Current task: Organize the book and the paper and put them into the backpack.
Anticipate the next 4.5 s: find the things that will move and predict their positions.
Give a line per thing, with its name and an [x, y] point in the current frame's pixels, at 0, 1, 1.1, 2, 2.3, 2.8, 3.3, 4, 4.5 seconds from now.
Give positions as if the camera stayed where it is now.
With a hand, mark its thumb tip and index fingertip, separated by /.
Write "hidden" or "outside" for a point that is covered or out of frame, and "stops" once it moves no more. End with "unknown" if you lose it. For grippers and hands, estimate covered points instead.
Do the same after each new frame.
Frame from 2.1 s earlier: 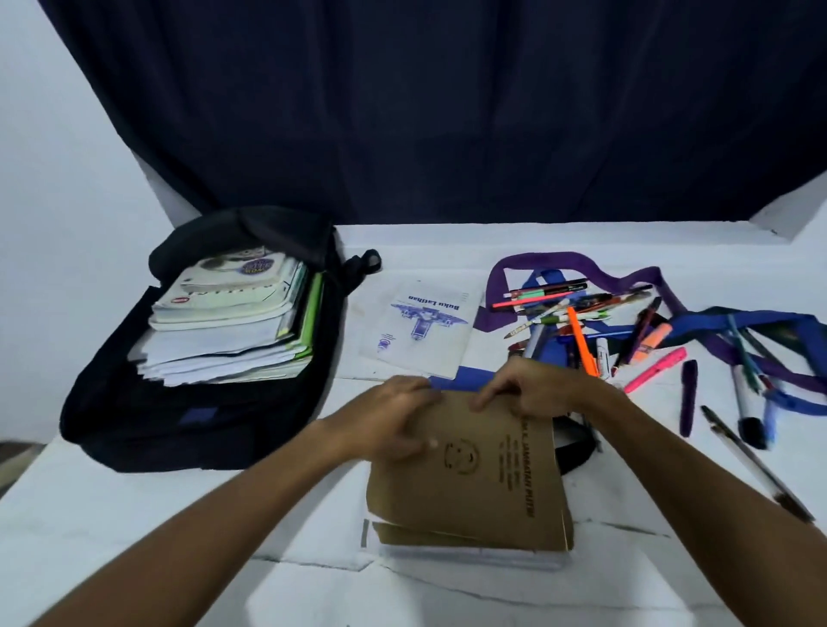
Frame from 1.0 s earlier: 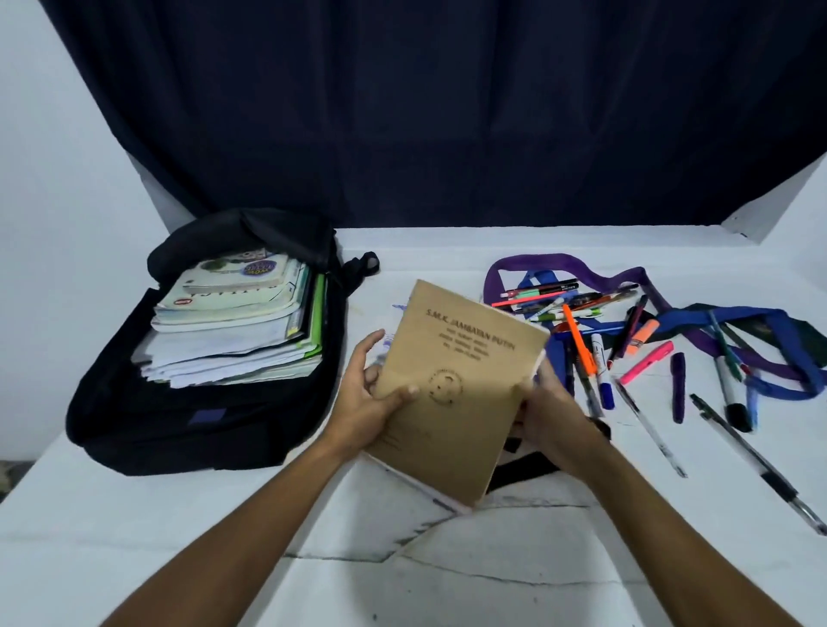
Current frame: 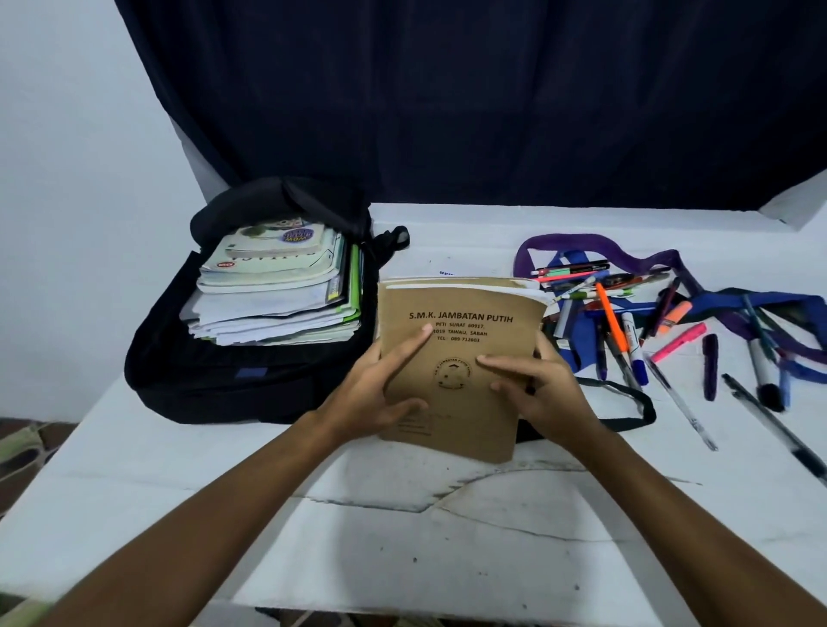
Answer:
stack of brown notebooks: [456, 370] [493, 235] [482, 234] [376, 381] [322, 329] [271, 253] [262, 243] [275, 239] [262, 242]
left hand: [429, 396]/[425, 317] [444, 287]/[367, 237] [453, 277]/[379, 232] [284, 341]/[322, 284] [236, 236]/[279, 241] [236, 278]/[249, 246] [214, 245]/[248, 220] [249, 240]/[260, 217] [259, 213]/[275, 175]
right hand: [493, 379]/[479, 354] [498, 274]/[519, 235] [486, 273]/[508, 228] [425, 300]/[382, 307] [377, 332]/[329, 296] [294, 267]/[290, 244] [292, 255]/[278, 236] [300, 249]/[289, 229] [279, 249]/[285, 229]

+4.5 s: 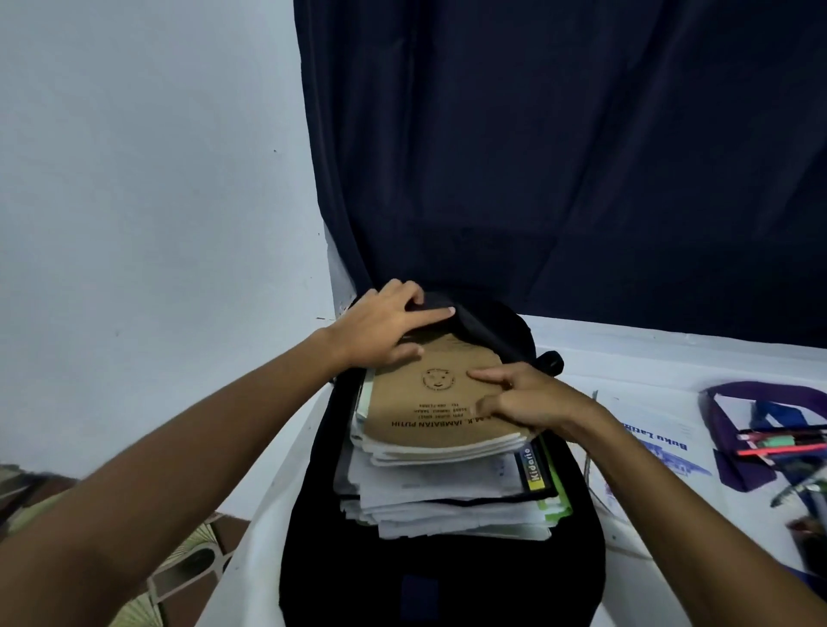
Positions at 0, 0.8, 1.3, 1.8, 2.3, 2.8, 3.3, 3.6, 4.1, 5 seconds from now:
stack of brown notebooks: [437, 392] [428, 360] [421, 352] [435, 356] [435, 356] [435, 356] [435, 356] [435, 356] [435, 356] hidden
white Buku Latihan exercise book: [659, 459] [659, 459] [659, 459] [656, 478] [630, 461] [665, 413] [479, 376] [439, 400] [434, 377] [413, 352]
left hand: [426, 348]/[449, 304] [412, 324]/[462, 273] [417, 333]/[462, 276] [677, 475]/[653, 409] [669, 520]/[612, 478] [706, 464]/[633, 447] [509, 428]/[455, 451] [460, 427]/[399, 457] [446, 416]/[396, 383] [429, 308]/[454, 265]
right hand: [468, 411]/[460, 374] [417, 411]/[409, 373] [416, 388]/[412, 352] [726, 478]/[717, 458] [709, 520]/[700, 482] [740, 477]/[725, 424] [536, 434]/[522, 379] [485, 444]/[473, 409] [448, 431]/[462, 392] [395, 382]/[402, 346]

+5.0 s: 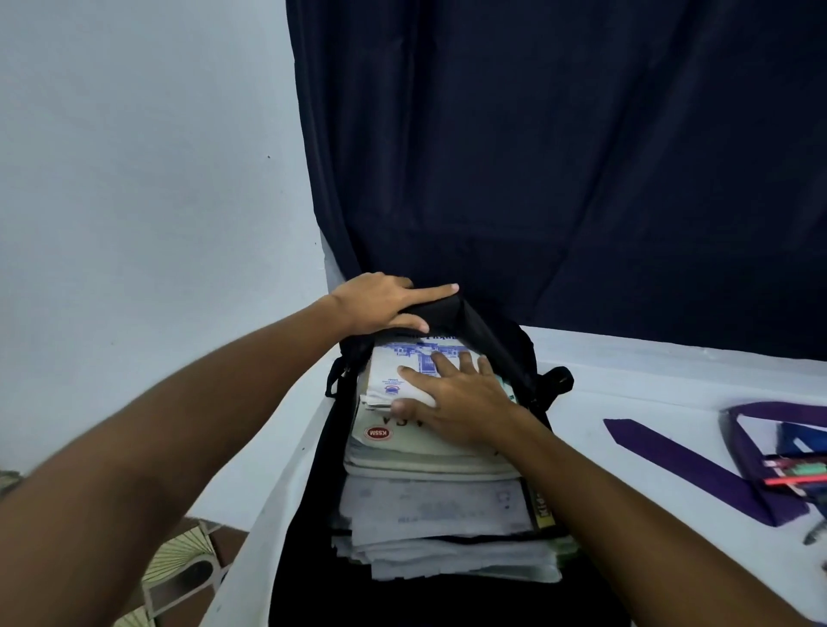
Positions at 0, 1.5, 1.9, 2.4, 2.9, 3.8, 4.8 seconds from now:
black backpack: [439, 478] [439, 518] [443, 529] [441, 526] [512, 550] [539, 519] [525, 464]
left hand: [431, 325]/[457, 279] [191, 336]/[279, 361] [365, 496]/[344, 404] [375, 512]/[349, 418] [453, 586]/[378, 484] [410, 554]/[435, 431] [412, 574]/[437, 466]
right hand: [393, 405]/[402, 364] [643, 357]/[566, 397] [514, 542]/[537, 431] [511, 544]/[528, 447] [600, 529]/[574, 471] outside/[547, 530] [631, 573]/[592, 502]

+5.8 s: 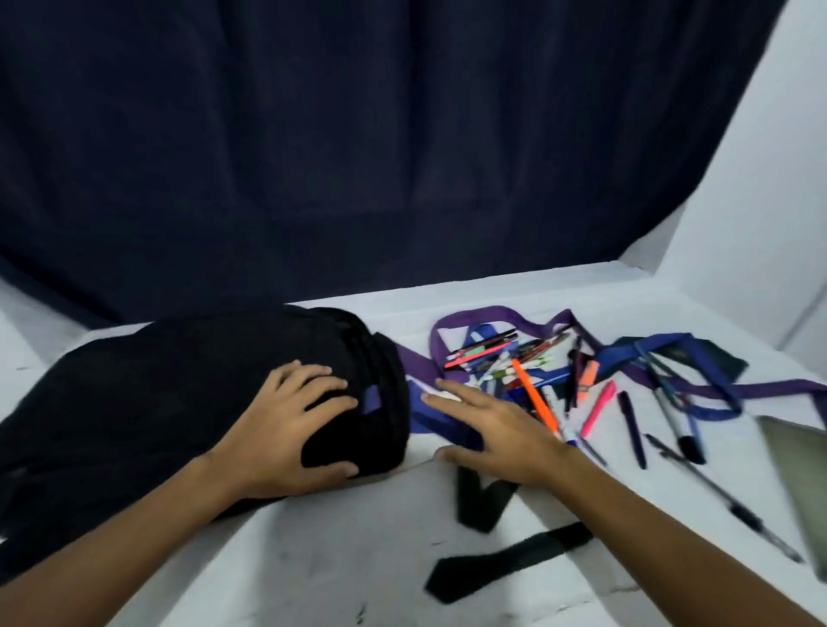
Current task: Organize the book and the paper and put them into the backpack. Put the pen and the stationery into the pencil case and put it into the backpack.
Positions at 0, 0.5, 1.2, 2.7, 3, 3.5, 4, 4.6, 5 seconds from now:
black backpack: [207, 414] [400, 384] stops
grey mesh pencil case: [799, 485] [799, 485] outside [429, 592] stops
left hand: [358, 462]/[351, 408] [803, 471]/[778, 434] outside [474, 503]/[454, 487] [558, 430]/[546, 431] [545, 441]/[528, 419] [540, 423]/[543, 417] [560, 442]/[548, 444] [563, 397]/[579, 400]
right hand: [437, 448]/[423, 387] [818, 431]/[799, 409] outside [491, 467]/[506, 467] [643, 412]/[650, 416] [661, 463]/[680, 444] [656, 439]/[687, 445] [656, 432]/[665, 437] [652, 419]/[668, 433]

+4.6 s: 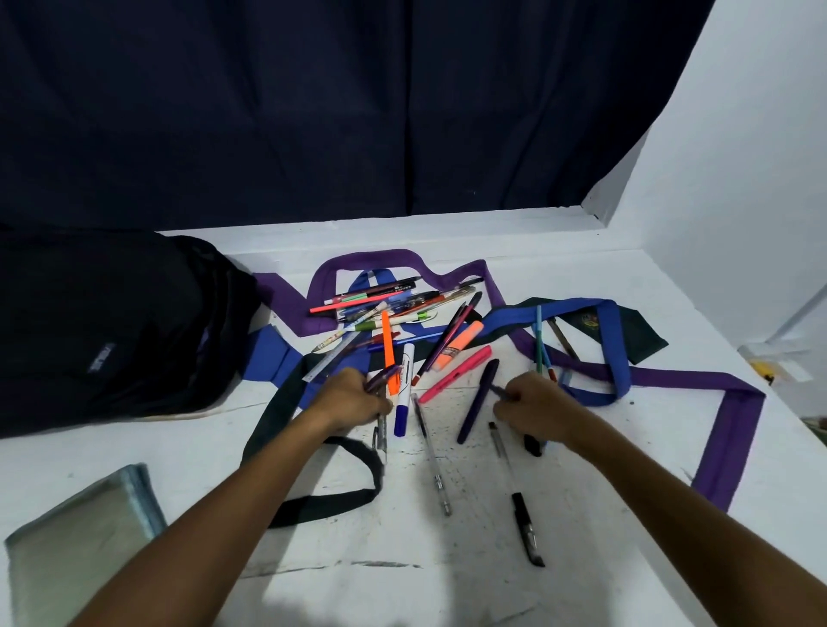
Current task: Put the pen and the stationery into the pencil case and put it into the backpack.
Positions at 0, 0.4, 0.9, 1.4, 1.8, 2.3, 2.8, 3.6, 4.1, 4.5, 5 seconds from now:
grey mesh pencil case: [80, 549] [80, 549] [80, 549] [80, 549] [80, 549] [93, 597] [50, 597] [24, 585] [100, 580] [112, 543] [112, 543]
bunch of dark pens: hidden hidden [452, 373] [452, 330] [357, 348] [204, 490] [151, 521] [52, 521] [68, 533] [80, 541] [80, 541]
left hand: [392, 405]/[379, 406] [375, 359]/[384, 365] [439, 364]/[431, 313] [389, 328]/[447, 335] [284, 361]/[308, 362] [144, 566]/[117, 550] [55, 554]/[79, 537] outside/[18, 534] [143, 507]/[130, 486] [365, 395]/[360, 393] [389, 346]/[384, 335]
right hand: [494, 409]/[505, 415] [482, 395]/[491, 413] [413, 332]/[421, 353] [444, 291]/[443, 286] [336, 322]/[334, 323] [156, 488]/[149, 480] [108, 514]/[86, 511] [39, 473]/[32, 505] [254, 396]/[244, 413] [458, 362]/[444, 367] [462, 386]/[480, 353]

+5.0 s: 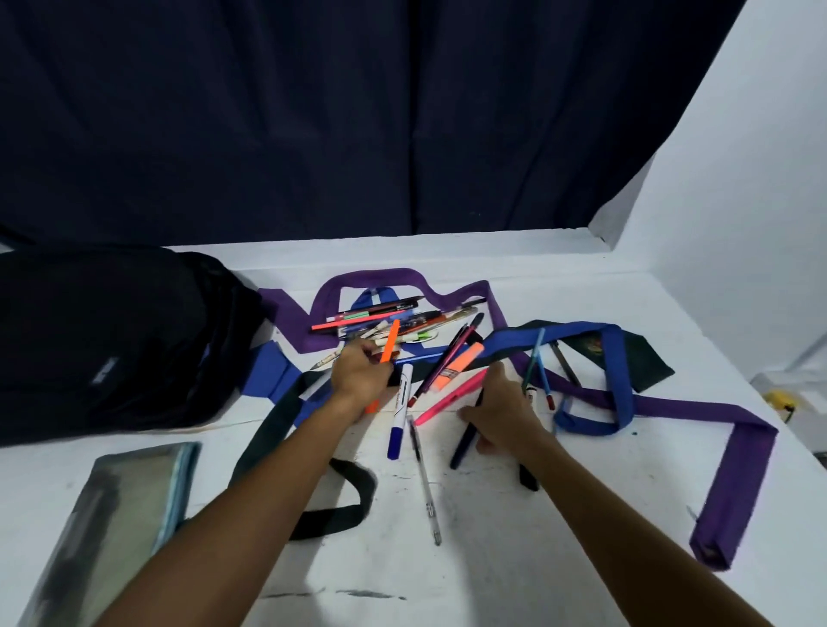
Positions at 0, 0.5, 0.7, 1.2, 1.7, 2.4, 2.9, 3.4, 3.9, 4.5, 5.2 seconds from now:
grey mesh pencil case: [114, 533] [114, 533] [114, 533] [114, 533] [114, 533] [110, 571] [110, 577] [91, 562] [26, 596] [20, 582] outside
orange pen: [384, 362] [391, 379] [377, 364] [369, 361] [316, 384] [209, 480] [212, 502] [177, 552] [58, 582] [73, 504] [49, 553]
white marker with blue cap: [401, 411] [401, 411] [378, 391] [372, 373] [331, 362] [212, 450] [213, 472] [173, 522] [60, 546] hidden hidden
dark purple pen: [469, 429] [455, 404] [422, 435] [402, 409] [338, 374] [224, 447] [224, 466] [186, 508] [86, 534] [47, 546] hidden
clear thin pen: [425, 481] [425, 481] [425, 481] [391, 421] hidden hidden hidden hidden hidden hidden hidden
left hand: [388, 366]/[383, 355] [411, 396]/[390, 404] [385, 371]/[381, 387] [354, 345]/[369, 352] [277, 370]/[337, 375] [160, 566]/[141, 568] [148, 575]/[147, 569] [56, 589]/[110, 525] [29, 581]/[47, 506] outside/[17, 499] outside
right hand: [459, 409]/[479, 376] [442, 414]/[443, 420] [403, 457]/[424, 437] [368, 351]/[373, 373] [328, 320]/[327, 327] [189, 413]/[202, 422] [187, 439]/[193, 450] [143, 508]/[146, 497] [49, 533]/[32, 540] [45, 539]/[21, 543] [56, 536]/[33, 548]

